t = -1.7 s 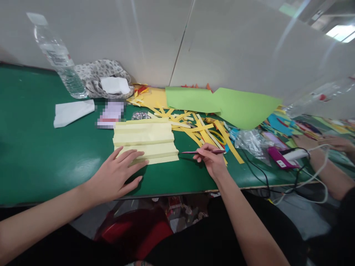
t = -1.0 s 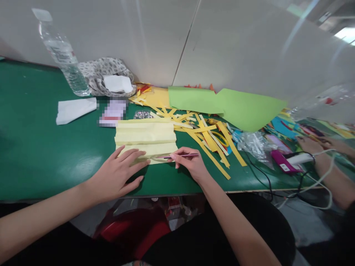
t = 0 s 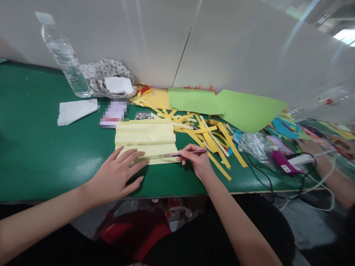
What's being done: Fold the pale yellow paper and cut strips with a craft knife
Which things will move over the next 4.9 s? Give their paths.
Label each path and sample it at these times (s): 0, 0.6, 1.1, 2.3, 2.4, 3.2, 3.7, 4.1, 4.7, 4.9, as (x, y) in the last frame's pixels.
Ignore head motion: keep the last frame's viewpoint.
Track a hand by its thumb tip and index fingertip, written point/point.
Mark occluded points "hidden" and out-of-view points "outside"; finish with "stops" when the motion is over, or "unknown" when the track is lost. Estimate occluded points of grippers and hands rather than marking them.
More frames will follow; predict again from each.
pale yellow folded paper sheet: (146, 143) (146, 143) (146, 143) (147, 142) (146, 142) (140, 142) (142, 143) (142, 140) (147, 139) (162, 125)
pink craft knife: (187, 154) (180, 154) (184, 154) (205, 156) (199, 157) (182, 157) (190, 154) (204, 143) (171, 155) (182, 146)
left hand: (141, 176)/(149, 164) (141, 176)/(147, 163) (141, 176)/(148, 163) (142, 176)/(150, 164) (142, 175)/(150, 163) (141, 175)/(148, 163) (141, 176)/(149, 162) (141, 175)/(149, 157) (146, 177)/(148, 173) (164, 161)/(162, 162)
right hand: (179, 151)/(181, 155) (171, 153)/(172, 156) (174, 153)/(176, 156) (196, 153)/(197, 157) (191, 154)/(191, 157) (172, 156)/(173, 158) (182, 152)/(183, 155) (199, 138)/(194, 138) (164, 153)/(163, 154) (170, 145)/(176, 143)

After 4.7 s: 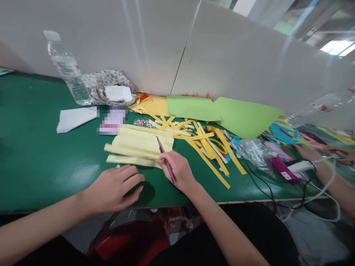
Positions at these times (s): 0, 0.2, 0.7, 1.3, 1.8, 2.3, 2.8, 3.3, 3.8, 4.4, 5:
pale yellow folded paper sheet: (141, 146) (157, 133) (165, 138) (164, 141) (163, 141) (163, 140) (170, 136) (160, 136) (161, 136) (161, 137) (163, 135)
pink craft knife: (166, 161) (177, 153) (177, 148) (178, 153) (178, 152) (178, 151) (187, 148) (177, 152) (179, 152) (177, 153) (180, 152)
pale yellow paper strip: hidden hidden (156, 141) (159, 148) (159, 150) (160, 151) (155, 144) (148, 157) stops
left hand: (141, 184)/(144, 180) (159, 168)/(157, 169) (164, 147)/(162, 153) (163, 150)/(164, 155) (163, 152)/(160, 158) (163, 154)/(162, 160) (155, 143)/(146, 149) (162, 148)/(159, 151) (161, 149)/(160, 153) (160, 145)/(157, 149) (161, 150)/(157, 155)
right hand: (160, 159)/(159, 161) (166, 151)/(172, 149) (165, 150)/(172, 145) (165, 153)/(174, 148) (164, 153)/(174, 147) (165, 150)/(175, 147) (178, 144)/(185, 142) (165, 153)/(172, 149) (169, 150)/(175, 148) (167, 152)/(173, 149) (170, 150)/(175, 147)

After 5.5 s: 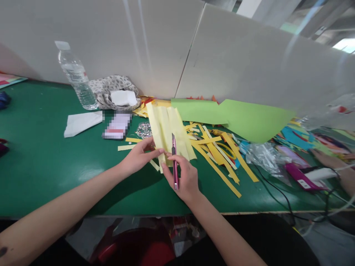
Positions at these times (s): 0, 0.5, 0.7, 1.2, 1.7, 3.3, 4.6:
pale yellow folded paper sheet: (169, 134) (156, 114) (165, 112) (141, 135) (141, 135) (162, 154) (172, 157)
pink craft knife: (175, 162) (196, 163) (196, 170) (182, 149) (184, 140) (156, 190) (176, 169)
left hand: (165, 148)/(162, 147) (158, 150)/(162, 151) (162, 159)/(166, 160) (161, 164)/(165, 162) (163, 167)/(162, 163) unknown
right hand: (165, 166)/(168, 159) (183, 164)/(189, 159) (181, 170)/(188, 170) (171, 156)/(177, 146) (174, 149)/(177, 138) (152, 191)/(144, 186) (172, 168)/(163, 168)

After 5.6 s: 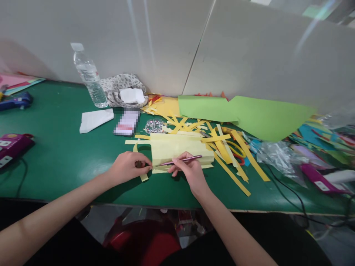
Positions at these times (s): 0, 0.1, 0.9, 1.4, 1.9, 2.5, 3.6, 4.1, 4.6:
pink craft knife: (181, 160) (180, 161) (183, 163) (180, 164) (194, 162) (224, 160) (257, 157) (184, 164) (185, 163)
right hand: (173, 158)/(178, 162) (172, 158)/(178, 162) (174, 161)/(180, 165) (168, 163)/(172, 165) (183, 160)/(187, 164) (211, 158)/(215, 161) (243, 145)/(241, 151) (170, 163)/(174, 167) (174, 164)/(176, 165)

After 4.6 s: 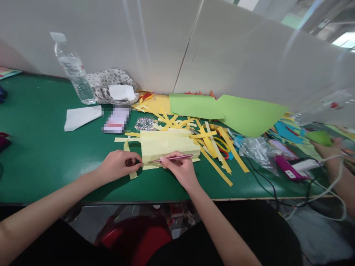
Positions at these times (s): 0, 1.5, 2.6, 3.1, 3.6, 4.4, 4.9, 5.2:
pink craft knife: (172, 158) (170, 160) (168, 160) (179, 156) (206, 153) (195, 156) (169, 157) (180, 154)
right hand: (162, 159)/(165, 161) (158, 163)/(159, 162) (153, 161)/(157, 163) (165, 156)/(170, 162) (190, 154)/(193, 157) (177, 154)/(181, 159) (156, 158)/(159, 162) (168, 154)/(170, 158)

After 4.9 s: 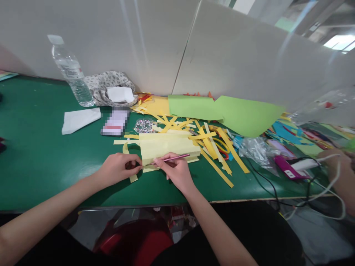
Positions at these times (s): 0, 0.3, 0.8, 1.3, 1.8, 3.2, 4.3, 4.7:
pink craft knife: (169, 159) (181, 155) (187, 154) (188, 155) (178, 160) (172, 162) (176, 161) (172, 165)
right hand: (156, 160)/(160, 164) (168, 156)/(170, 160) (175, 153)/(179, 158) (175, 154)/(179, 160) (167, 159)/(169, 163) (162, 163)/(163, 166) (166, 161)/(168, 165) (162, 165)/(163, 168)

